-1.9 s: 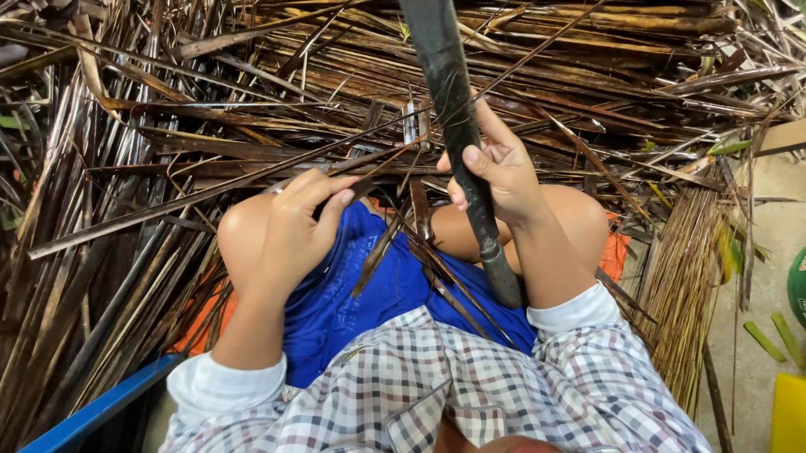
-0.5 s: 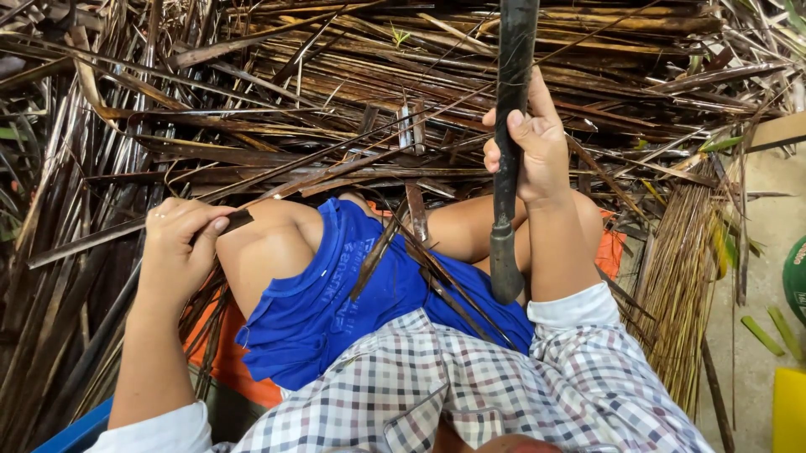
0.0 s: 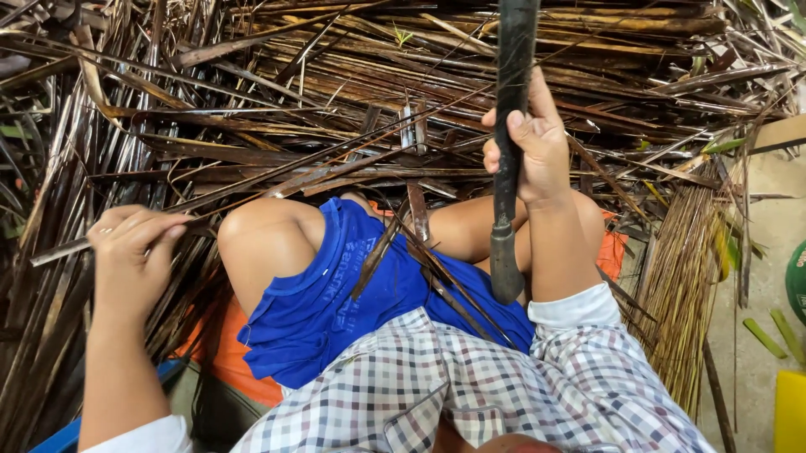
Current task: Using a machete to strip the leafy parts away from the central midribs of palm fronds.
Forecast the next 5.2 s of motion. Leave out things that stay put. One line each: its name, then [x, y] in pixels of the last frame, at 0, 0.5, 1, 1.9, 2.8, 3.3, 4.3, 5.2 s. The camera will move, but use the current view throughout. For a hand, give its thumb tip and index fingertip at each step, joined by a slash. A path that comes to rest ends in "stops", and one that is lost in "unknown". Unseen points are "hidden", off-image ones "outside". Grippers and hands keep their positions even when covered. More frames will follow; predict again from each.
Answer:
machete with dark blade: [510, 132] [506, 134] [519, 133] [538, 131] [386, 140] [391, 146] [462, 136] [480, 135]
thin brown palm leaflet midrib: [378, 136] [332, 153] [288, 174] [210, 231] [440, 99] [429, 118] [418, 136] [398, 141]
left hand: [179, 226]/[191, 222] [113, 245]/[121, 240] [32, 286]/[46, 275] outside/[20, 300] [395, 147]/[397, 149] [378, 157]/[388, 159] [312, 202]/[324, 187] [221, 228]/[232, 217]
right hand: [510, 115]/[526, 62] [508, 115]/[525, 64] [523, 110]/[542, 60] [546, 98]/[576, 54] [409, 193]/[422, 110] [410, 190]/[419, 112] [461, 156]/[477, 90] [481, 147]/[496, 83]

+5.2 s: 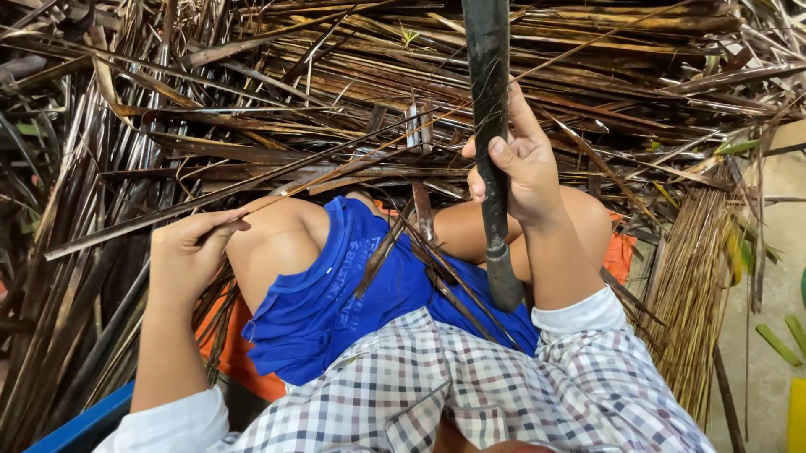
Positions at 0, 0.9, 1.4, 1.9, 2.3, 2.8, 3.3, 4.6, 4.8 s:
machete with dark blade: [491, 132] [499, 135] [481, 137] [504, 139] [498, 140] [499, 141] [502, 139] [529, 137] [530, 139]
thin brown palm leaflet midrib: [409, 138] [444, 148] [438, 133] [411, 149] [383, 163] [353, 175] [327, 187] [282, 197] [277, 199]
left hand: [234, 223]/[245, 212] [418, 157]/[418, 144] [417, 143]/[428, 145] [382, 161]/[392, 161] [342, 183]/[352, 175] [304, 200]/[317, 196] [273, 215]/[289, 216] [193, 237]/[208, 236] [182, 237]/[198, 240]
right hand: [492, 144]/[509, 80] [500, 149]/[520, 84] [482, 160]/[504, 93] [502, 154]/[528, 88] [500, 152]/[520, 87] [500, 148]/[519, 85] [503, 147]/[525, 83] [531, 130]/[559, 72] [533, 129]/[560, 71]

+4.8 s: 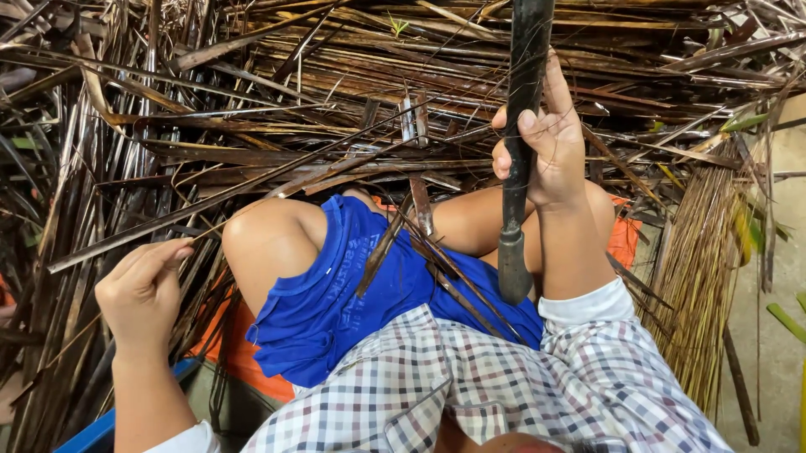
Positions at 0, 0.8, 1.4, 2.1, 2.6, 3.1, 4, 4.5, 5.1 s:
machete with dark blade: [521, 126] [526, 124] [526, 121] [533, 125] [531, 120] [511, 130] [501, 134] [465, 133] [451, 141]
thin brown palm leaflet midrib: [264, 201] [240, 206] [238, 199] [239, 129] [240, 59] [384, 115] [407, 124] [408, 135] [383, 147]
left hand: [173, 244]/[190, 246] [137, 253]/[148, 256] [129, 255]/[142, 255] unknown
right hand: [523, 116]/[550, 53] [532, 110]/[559, 50] [528, 104]/[555, 47] [538, 93]/[533, 83] [536, 117]/[542, 74] [519, 120]/[500, 74] [503, 129]/[511, 65] [471, 156]/[481, 85] [453, 171]/[471, 95]

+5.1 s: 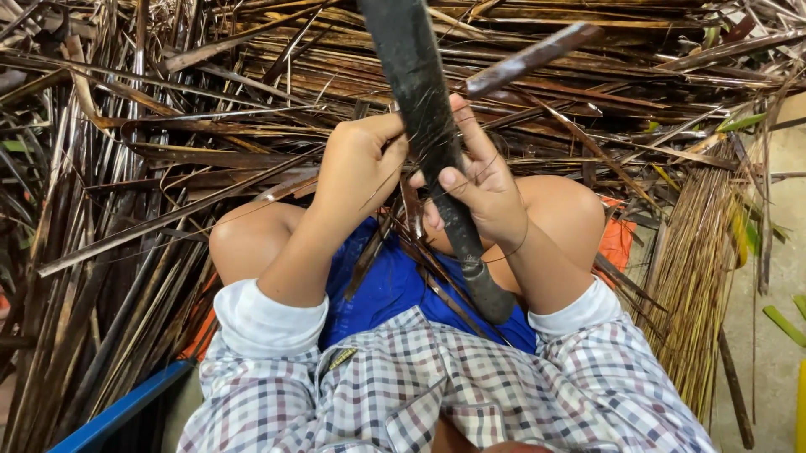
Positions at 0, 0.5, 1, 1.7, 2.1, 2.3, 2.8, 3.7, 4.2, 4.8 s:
machete with dark blade: [435, 145] [433, 147] [461, 140] [396, 156] [397, 157] [411, 155] [487, 142] [396, 163] [472, 148] [396, 168]
thin brown palm leaflet midrib: [365, 151] [362, 154] [313, 178] [320, 196] [330, 200] [328, 202] [319, 195] [325, 203] [312, 209] [325, 212]
left hand: [400, 138]/[426, 134] [398, 135]/[418, 141] [368, 160]/[382, 161] [368, 163]/[378, 155] [370, 168]/[381, 169] [379, 158]/[387, 154] [341, 176]/[350, 163] [360, 170]/[372, 167] [339, 186]/[354, 189] [360, 181]/[368, 171]
right hand: [437, 175]/[455, 98] [437, 181]/[448, 102] [460, 147]/[468, 91] [416, 195]/[424, 112] [416, 195]/[419, 114] [425, 185]/[425, 117] [486, 125]/[502, 56] [412, 195]/[408, 122] [471, 146]/[487, 76] [414, 202]/[406, 130]

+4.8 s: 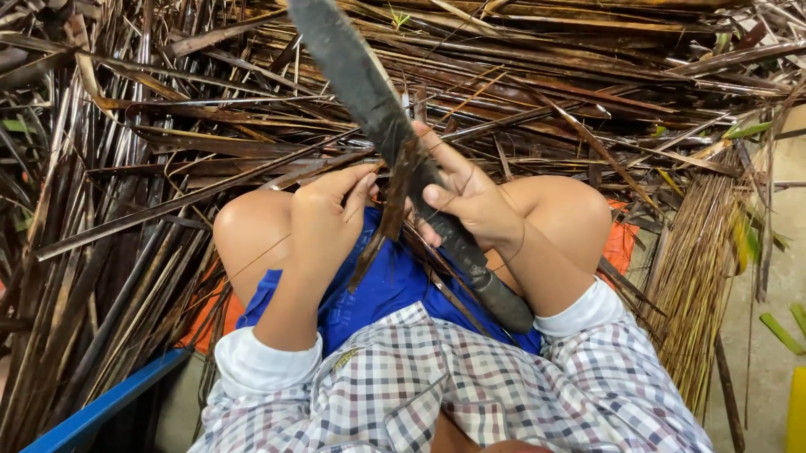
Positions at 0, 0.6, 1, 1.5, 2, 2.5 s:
machete with dark blade: [407, 161] [485, 138] [435, 202] [434, 213] stops
thin brown palm leaflet midrib: [334, 204] [312, 187] [314, 191] [443, 185] [722, 282] [681, 347]
left hand: [371, 173]/[378, 164] [325, 174]/[332, 166] [332, 184]/[336, 179] [395, 197]/[407, 191] [315, 217]/[314, 186] [306, 263]/[313, 245]
right hand: [424, 196]/[418, 124] [475, 118]/[502, 62] [419, 179]/[433, 131] [474, 197]/[491, 177] [720, 270]/[724, 263] [677, 374]/[670, 371]

